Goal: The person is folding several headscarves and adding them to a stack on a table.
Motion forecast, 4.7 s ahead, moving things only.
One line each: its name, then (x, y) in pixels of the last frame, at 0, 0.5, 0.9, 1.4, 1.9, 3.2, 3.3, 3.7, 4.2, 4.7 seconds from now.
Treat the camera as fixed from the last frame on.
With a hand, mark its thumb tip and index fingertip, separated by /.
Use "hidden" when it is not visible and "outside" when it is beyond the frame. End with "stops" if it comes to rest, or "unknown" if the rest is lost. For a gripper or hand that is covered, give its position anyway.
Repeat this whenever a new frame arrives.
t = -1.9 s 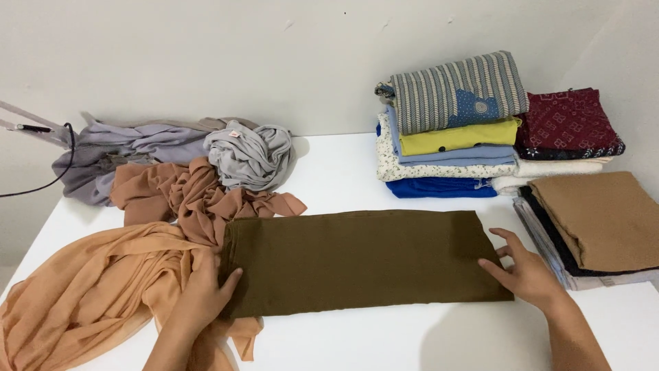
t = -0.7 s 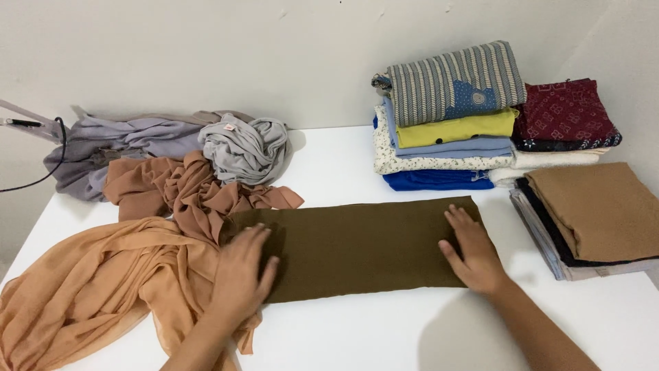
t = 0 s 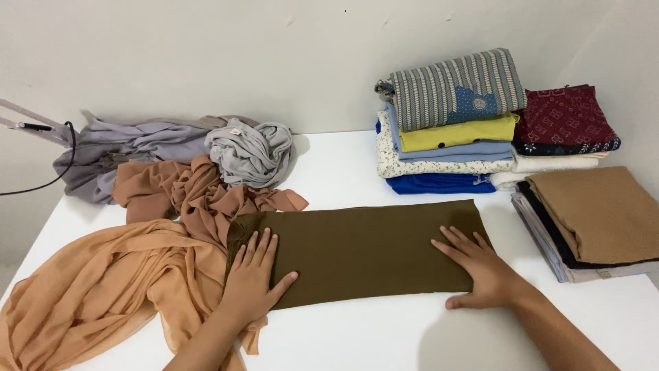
olive green headscarf: (358, 254) (356, 252) (365, 252) (321, 256) (328, 260) (319, 259) (319, 259) (320, 259) (321, 258) (409, 245)
left hand: (295, 274)/(272, 235) (316, 314)/(311, 259) (320, 318)/(321, 268) (333, 226)/(329, 225) (352, 266)/(337, 225) (322, 255)/(322, 218) (319, 256)/(321, 219) (363, 308)/(369, 265) (364, 307)/(368, 268) (350, 285)/(337, 237)
right hand: (441, 311)/(433, 242) (483, 264)/(469, 246) (502, 243)/(491, 230) (364, 264)/(348, 259) (393, 228)/(387, 215) (408, 287)/(386, 272) (398, 297)/(386, 274) (407, 253)/(391, 245) (409, 247)/(390, 244) (489, 218)/(466, 210)

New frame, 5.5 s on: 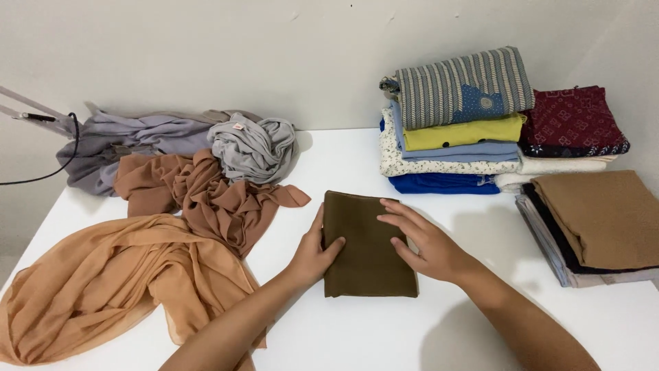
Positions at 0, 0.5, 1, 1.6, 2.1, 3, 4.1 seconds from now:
olive green headscarf: (369, 245) (365, 246) (366, 248) (364, 251) (361, 237) (385, 233) (522, 215)
left hand: (339, 240)/(321, 203) (359, 266)/(355, 215) (355, 278)/(343, 218) (356, 297)/(361, 244) (333, 234)/(315, 216) (353, 243)/(347, 229) (502, 235)/(479, 194)
right hand: (395, 238)/(377, 216) (371, 261)/(369, 218) (377, 250)/(379, 212) (373, 271)/(362, 236) (386, 241)/(401, 217) (414, 226)/(411, 203) (537, 207)/(548, 176)

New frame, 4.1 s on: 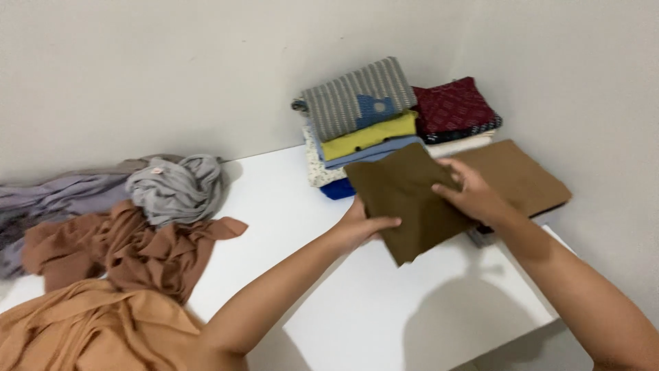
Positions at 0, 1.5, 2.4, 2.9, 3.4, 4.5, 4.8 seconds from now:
olive green headscarf: (410, 201) (486, 178) stops
light orange sheer headscarf: (93, 330) (93, 330) outside (71, 343) (217, 240) (266, 232) (286, 232)
left hand: (403, 222)/(383, 190) (361, 190)/(354, 174) (146, 311)/(97, 263) (83, 282)/(71, 281) (252, 243)/(231, 211) (232, 197)/(234, 193) (273, 205)/(285, 196)
right hand: (431, 190)/(434, 162) (440, 157)/(436, 160) (304, 238)/(300, 245) (324, 208)/(314, 211) (328, 211)/(321, 213) (327, 219)/(322, 217) (311, 234)/(306, 178)

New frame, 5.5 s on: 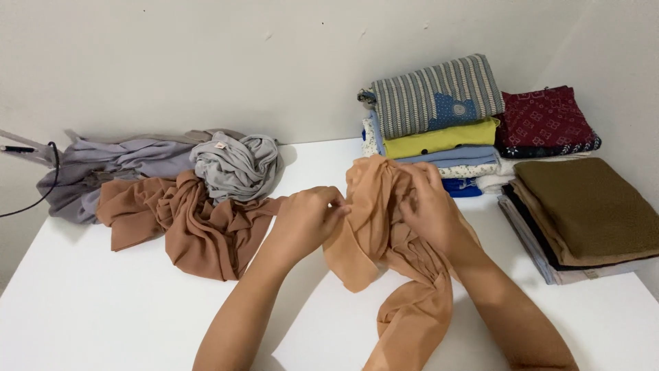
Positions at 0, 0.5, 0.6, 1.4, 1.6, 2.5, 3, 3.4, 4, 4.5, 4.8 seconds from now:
light orange sheer headscarf: (396, 237) (390, 229) (390, 230) (354, 253) (348, 250) (359, 236) (343, 250) (334, 244) (343, 246) (331, 221) (300, 232)
left hand: (339, 215)/(339, 213) (333, 193)/(331, 193) (325, 194)/(325, 195) (317, 232)/(309, 226) (364, 223)/(333, 175) (300, 198)/(300, 174) (343, 249)/(341, 220) (356, 262)/(369, 249) (299, 253)/(308, 222) (179, 169)/(167, 170) (83, 188)/(79, 195)
right hand: (406, 201)/(400, 169) (364, 264)/(368, 264) (364, 259)/(362, 252) (387, 256)/(379, 244) (409, 231)/(405, 223) (422, 261)/(459, 215) (399, 259)/(383, 242) (381, 279)/(387, 256) (467, 190)/(470, 180) (517, 170)/(517, 159) (525, 159)/(524, 150)

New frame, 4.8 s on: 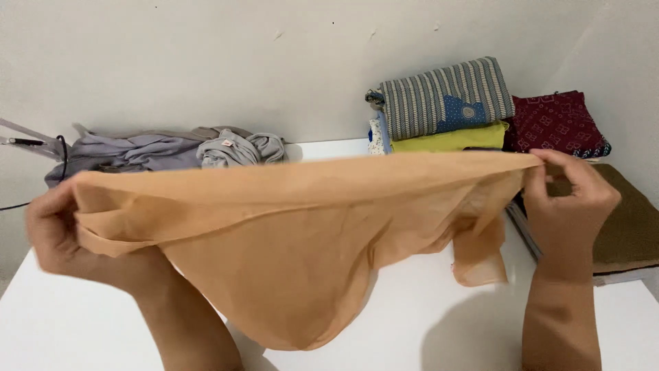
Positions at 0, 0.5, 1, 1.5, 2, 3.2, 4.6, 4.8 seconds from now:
light orange sheer headscarf: (314, 232) (318, 263) (325, 263) (321, 251) (310, 236) (338, 261) (336, 273) (331, 271)
left hand: (94, 183)/(90, 190) (384, 250)/(399, 217) (382, 235)/(375, 219) (281, 188)/(278, 180) (206, 151)/(195, 149) (322, 216)/(330, 207) (331, 206)/(335, 221) (371, 233)/(372, 239)
right hand: (540, 161)/(540, 151) (411, 229)/(405, 224) (413, 222)/(419, 223) (447, 197)/(444, 192) (510, 196)/(507, 165) (425, 240)/(427, 235) (432, 244)/(426, 238) (405, 264)/(398, 261)

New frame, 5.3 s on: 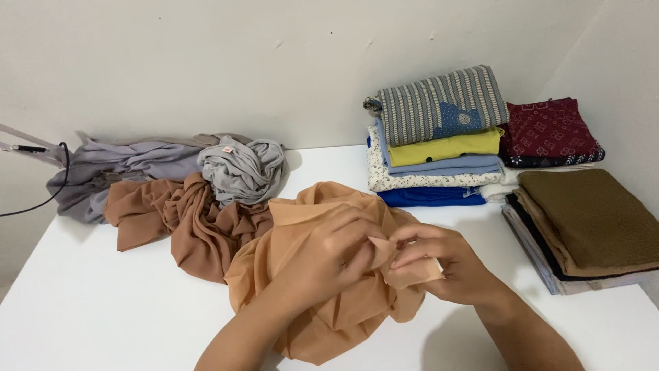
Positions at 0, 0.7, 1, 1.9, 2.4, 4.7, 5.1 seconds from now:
light orange sheer headscarf: (327, 273) (328, 274) (328, 275) (328, 274) (328, 275) (413, 192) (343, 196)
left hand: (368, 251)/(378, 238) (373, 238)/(375, 235) (375, 241)/(379, 241) (386, 255)/(386, 251) (385, 257)/(392, 250) unknown
right hand: (403, 283)/(396, 270) (409, 245)/(402, 242) (412, 245)/(398, 240) (399, 258)/(393, 250) (401, 258)/(394, 245) (539, 87)/(535, 70) (545, 122)/(537, 122)

